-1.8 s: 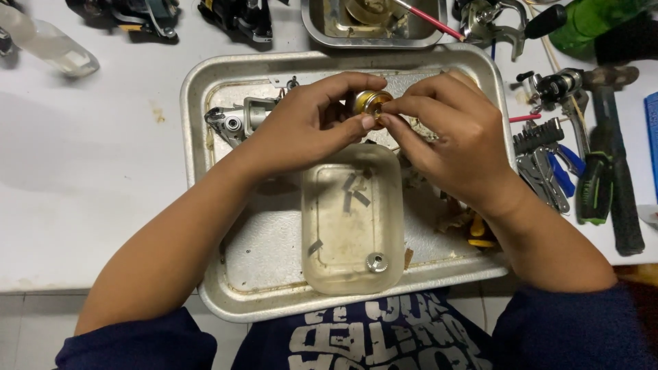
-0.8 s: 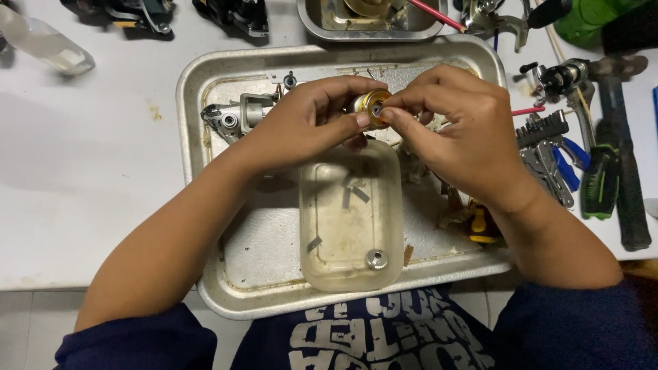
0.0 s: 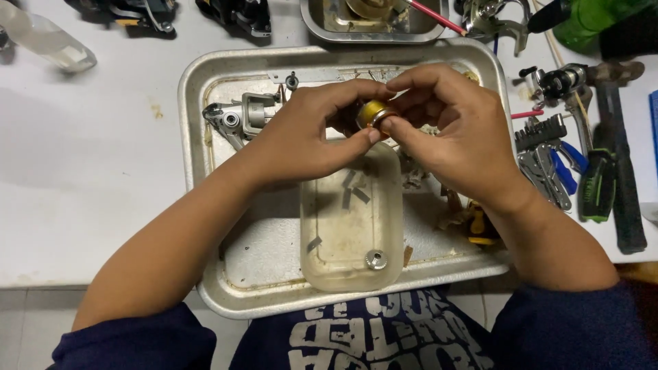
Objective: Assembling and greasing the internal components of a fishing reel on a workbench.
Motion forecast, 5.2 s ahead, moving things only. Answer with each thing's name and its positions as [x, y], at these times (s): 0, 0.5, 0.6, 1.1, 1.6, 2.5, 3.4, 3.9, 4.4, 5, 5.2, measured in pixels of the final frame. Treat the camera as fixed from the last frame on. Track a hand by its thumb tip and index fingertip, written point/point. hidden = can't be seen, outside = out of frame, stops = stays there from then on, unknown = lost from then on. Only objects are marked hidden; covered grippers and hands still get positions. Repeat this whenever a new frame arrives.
gold reel spool: [375, 116] [368, 114] [366, 113] [350, 92] [314, 67] [302, 79] [305, 81] [306, 84] [314, 84] [336, 95] [338, 101]
thin wooden skewer: hidden hidden hidden hidden hidden [451, 121] [451, 121] [466, 120] [482, 118] [625, 41] [539, 71]
left hand: [375, 135]/[391, 94] [371, 134]/[388, 100] [365, 129]/[384, 98] [357, 99]/[364, 76] [320, 61]/[332, 40] [310, 74]/[310, 55] [313, 73]/[313, 56] [302, 83]/[321, 64] [315, 84]/[331, 64] [345, 122]/[351, 84] [346, 130]/[356, 93]
right hand: [381, 123]/[388, 88] [375, 121]/[383, 100] [369, 118]/[378, 99] [419, 81]/[419, 63] [511, 57]/[515, 63] [545, 137]/[540, 129] [503, 157]/[499, 147] [455, 121]/[454, 119] [491, 131]/[489, 121] [550, 103]/[561, 97] [453, 98]/[465, 91]

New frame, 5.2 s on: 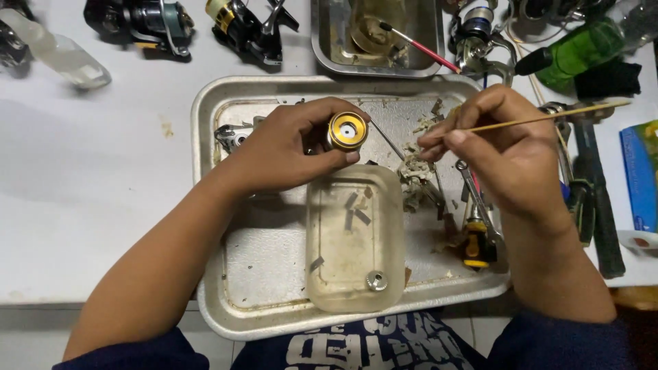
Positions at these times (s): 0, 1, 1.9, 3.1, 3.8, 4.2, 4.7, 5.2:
gold reel spool: [347, 132] [347, 143] [346, 147] [346, 157] [347, 160] [349, 150] stops
thin wooden skewer: [529, 120] [417, 145] [404, 161] [404, 176] [403, 177] [433, 149] [421, 148] [423, 150]
left hand: [354, 158]/[363, 124] [346, 166]/[368, 143] [348, 166]/[377, 143] [344, 169]/[379, 146] [344, 172]/[378, 147] [347, 171]/[377, 129] [353, 169]/[377, 119] [355, 167]/[375, 123]
right hand: [452, 134]/[463, 129] [371, 142]/[372, 135] [362, 150]/[364, 144] [358, 166]/[356, 155] [359, 169]/[358, 159] [381, 150]/[381, 147] [373, 145]/[374, 142] [374, 145]/[375, 142]

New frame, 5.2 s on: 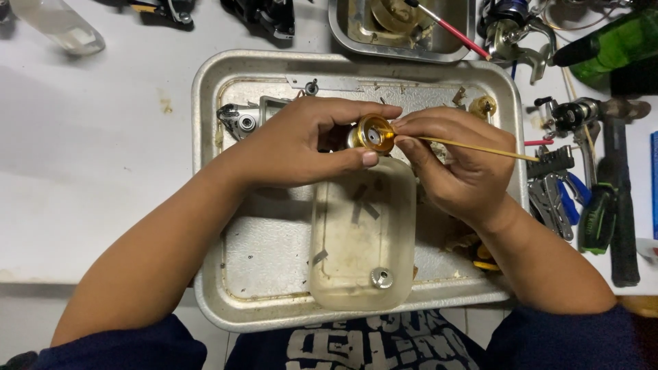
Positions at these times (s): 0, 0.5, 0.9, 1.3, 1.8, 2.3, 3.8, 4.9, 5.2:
thin wooden skewer: [461, 146] [458, 142] [452, 144] [455, 147] [446, 156] [459, 149] [455, 163] [449, 169] [461, 156]
left hand: [374, 159]/[400, 110] [375, 147]/[402, 122] [374, 148]/[403, 128] [374, 148]/[402, 129] [374, 151]/[403, 125] [376, 155]/[405, 118] [376, 167]/[401, 105] [379, 166]/[403, 112] [372, 154]/[402, 106]

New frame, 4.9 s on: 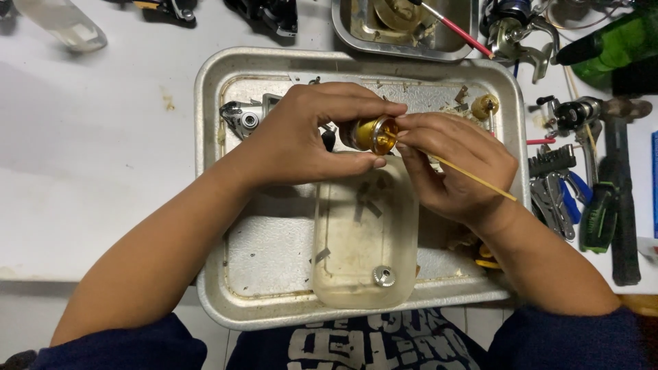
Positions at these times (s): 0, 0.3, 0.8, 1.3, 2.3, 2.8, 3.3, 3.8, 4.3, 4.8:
thin wooden skewer: [451, 166] [463, 153] [469, 160] [469, 162] [447, 167] [461, 160] [468, 150] [464, 149] [460, 147] [464, 151]
left hand: [382, 163]/[406, 110] [375, 151]/[405, 103] [367, 153]/[409, 101] [366, 153]/[410, 100] [373, 156]/[408, 98] [379, 154]/[410, 96] [382, 156]/[409, 95] [380, 159]/[410, 101] [377, 161]/[407, 107] [378, 160]/[409, 108]
right hand: [401, 142]/[399, 138] [404, 139]/[404, 133] [407, 144]/[408, 139] [406, 145]/[409, 140] [389, 150]/[393, 137] [406, 137]/[406, 132] [406, 135]/[409, 128] [405, 134]/[405, 129] stops

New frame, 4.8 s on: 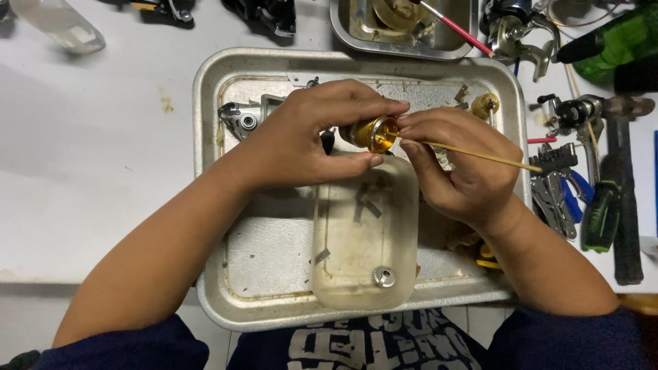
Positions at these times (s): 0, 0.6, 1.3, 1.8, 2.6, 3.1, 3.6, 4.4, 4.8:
thin wooden skewer: [463, 151] [458, 156] [439, 160] [453, 154] [459, 159] [457, 158] [445, 162] [454, 160] [486, 146]
right hand: [405, 137]/[405, 134] [402, 138]/[401, 133] [398, 138]/[398, 133] [403, 140]/[401, 132] [397, 147]/[401, 140] [395, 147]/[398, 141] [391, 147]/[395, 143] [393, 145]/[400, 139] [420, 133]/[421, 130]

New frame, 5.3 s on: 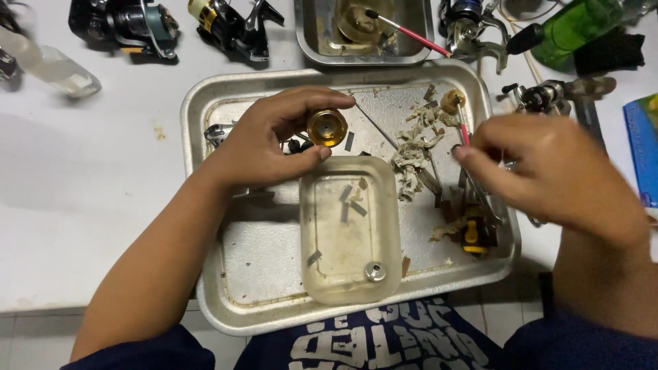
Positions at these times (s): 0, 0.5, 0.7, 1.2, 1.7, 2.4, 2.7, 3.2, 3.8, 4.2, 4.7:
gold reel spool: [327, 127] [317, 98] [329, 104] [321, 112] [412, 84] [416, 93] [409, 98] [419, 101] [385, 90] [372, 104] [365, 110]
silver fishing reel body with gold bail: [224, 137] [224, 137] [224, 137] [224, 137] [255, 149] [224, 139] [212, 103] [307, 134] [302, 136] stops
left hand: [325, 149]/[349, 105] [325, 119]/[339, 57] [335, 126]/[354, 61] [335, 137]/[299, 28] [276, 178]/[267, 102] [245, 173]/[242, 103] [224, 159]/[223, 51] [323, 178]/[321, 90] [347, 167]/[310, 85] [341, 169]/[307, 90] [345, 172]/[316, 96]
right hand: [464, 152]/[479, 170] [436, 152]/[447, 138] [376, 138]/[374, 78] [328, 131]/[325, 93] [434, 75]/[420, 71] [438, 84]/[432, 86] [417, 112]/[433, 82] [421, 119]/[446, 97] [408, 84]/[413, 88] [396, 107]/[395, 98] [380, 128]/[386, 108]

